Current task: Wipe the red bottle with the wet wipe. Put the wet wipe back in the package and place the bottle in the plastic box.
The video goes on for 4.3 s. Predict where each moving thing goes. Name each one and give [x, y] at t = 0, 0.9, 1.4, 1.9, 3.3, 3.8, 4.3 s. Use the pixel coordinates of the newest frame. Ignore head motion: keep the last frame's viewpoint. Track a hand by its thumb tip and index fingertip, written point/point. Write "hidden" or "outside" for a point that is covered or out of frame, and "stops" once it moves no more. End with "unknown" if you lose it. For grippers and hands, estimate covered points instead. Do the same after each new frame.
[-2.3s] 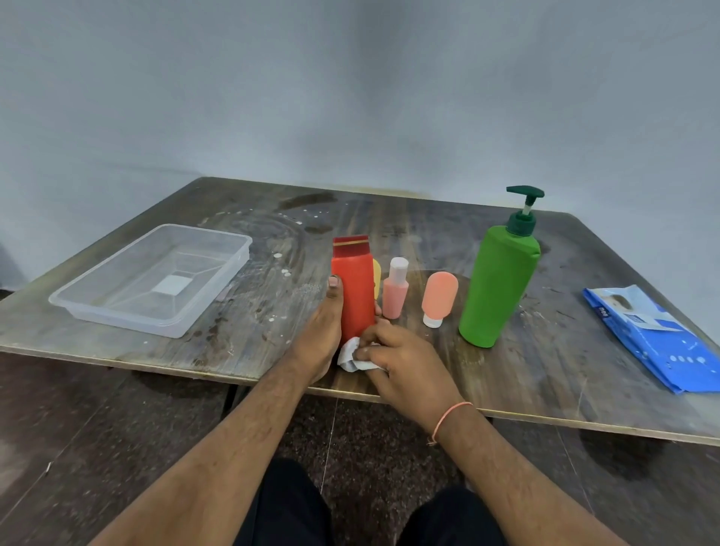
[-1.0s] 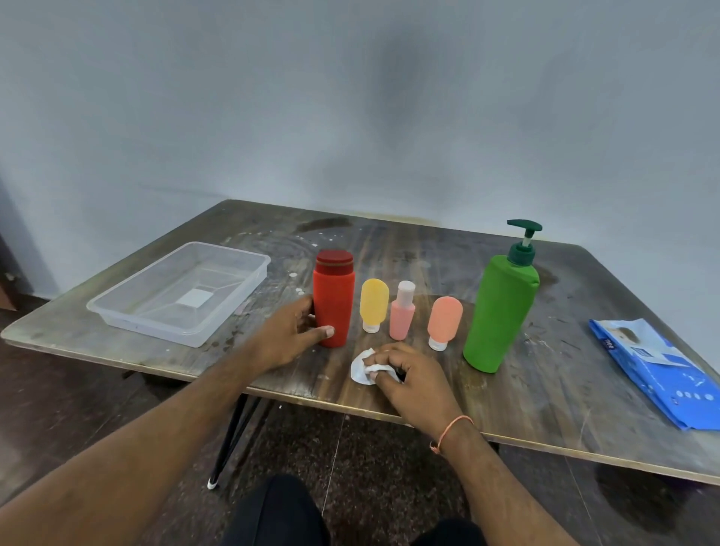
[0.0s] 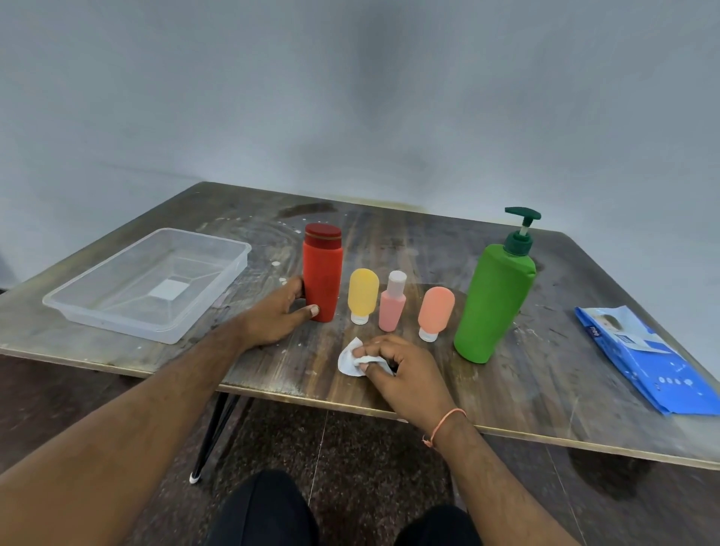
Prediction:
white wet wipe: [354, 359] [374, 359] [500, 392] [593, 384] [604, 389] stops
left hand: [316, 309]/[318, 282] [353, 364]/[355, 321] [490, 395]/[500, 381] [580, 385]/[575, 374] [338, 363]/[346, 340] [309, 295]/[291, 268] [314, 244]/[297, 206]
right hand: [367, 362]/[356, 353] [380, 371]/[378, 345] [501, 397]/[505, 387] [609, 399]/[606, 389] [365, 363]/[364, 343] [365, 285]/[368, 275] [366, 240]/[374, 226]

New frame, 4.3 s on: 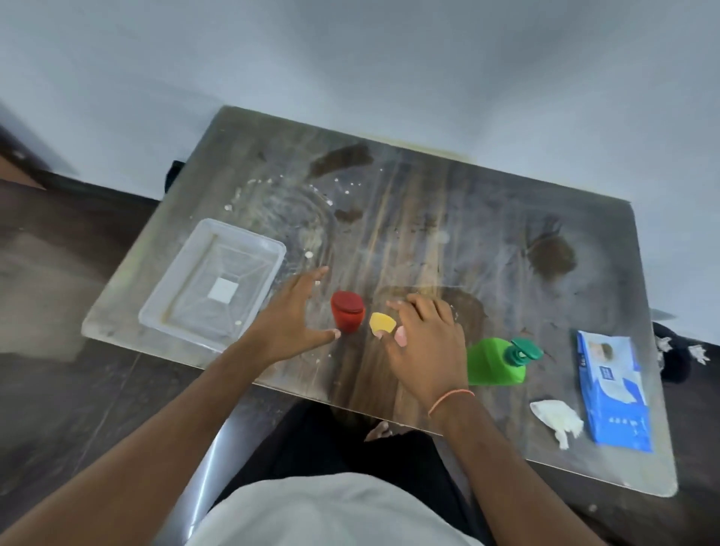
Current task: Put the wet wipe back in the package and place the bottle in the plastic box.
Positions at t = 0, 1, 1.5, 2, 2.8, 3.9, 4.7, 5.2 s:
red bottle: [348, 312] [285, 253] [128, 268] [130, 277] [134, 299] stops
small yellow squeeze bottle: [382, 324] [355, 285] [229, 278] [180, 303] [171, 318] stops
left hand: [339, 337]/[326, 271] [275, 252]/[269, 233] [113, 265]/[100, 248] [114, 273]/[106, 262] [121, 297]/[112, 282] [200, 331]/[197, 323] [407, 344]/[417, 304] [412, 341]/[418, 325]
right hand: [383, 335]/[394, 311] [361, 282]/[358, 272] [236, 276]/[220, 262] [172, 300]/[167, 292] [156, 314]/[152, 304] [228, 305]/[226, 283] [448, 347]/[452, 318] [444, 372]/[440, 345]

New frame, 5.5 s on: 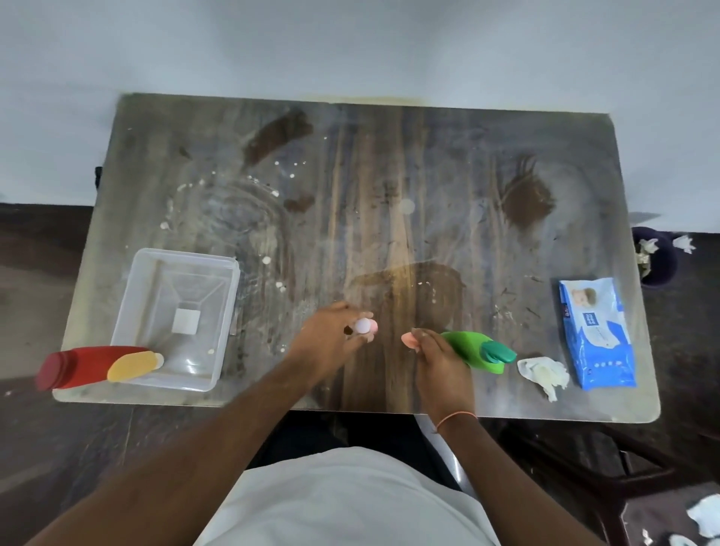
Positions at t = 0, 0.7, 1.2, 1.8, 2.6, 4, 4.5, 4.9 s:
small pink bottle with white cap: [364, 326] [195, 355] [146, 383] [147, 376] [138, 375] stops
small peach squeeze bottle: [411, 340] [251, 339] [172, 367] [168, 376] [168, 374] stops
left hand: [373, 336]/[372, 317] [192, 367]/[186, 347] [134, 392]/[130, 371] [130, 380]/[128, 365] [127, 385]/[113, 358] [295, 403]/[296, 401] [441, 374]/[443, 316] [465, 357]/[462, 330]
right hand: [423, 362]/[414, 338] [270, 347]/[254, 339] [185, 370]/[170, 367] [180, 372]/[158, 378] [168, 373]/[151, 378] [348, 395]/[338, 369] [465, 396]/[474, 381] [470, 366]/[476, 347]

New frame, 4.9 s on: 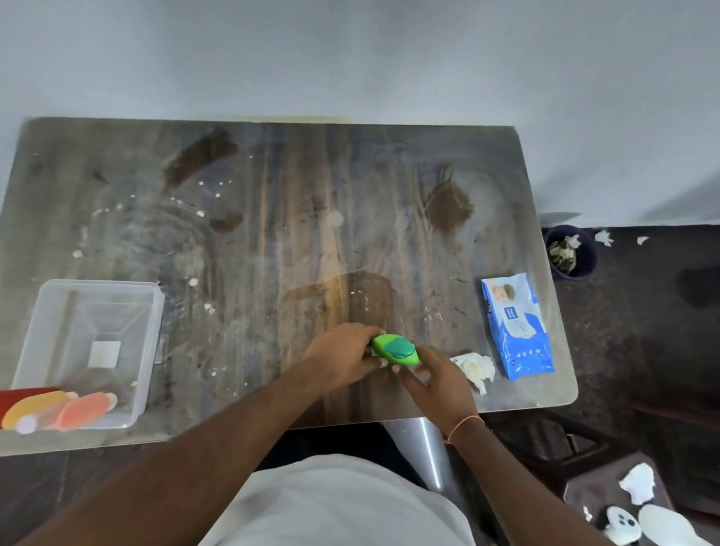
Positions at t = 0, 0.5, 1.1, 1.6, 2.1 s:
green pump bottle: [395, 349] [300, 328] [113, 380] [81, 403] [63, 397]
left hand: [387, 361]/[386, 335] [283, 350]/[282, 328] [95, 413]/[96, 394] [44, 442]/[67, 423] [44, 429]/[54, 420]
right hand: [396, 369]/[402, 350] [313, 338]/[302, 313] [132, 376]/[100, 347] [104, 397]/[70, 377] [80, 394]/[43, 379]

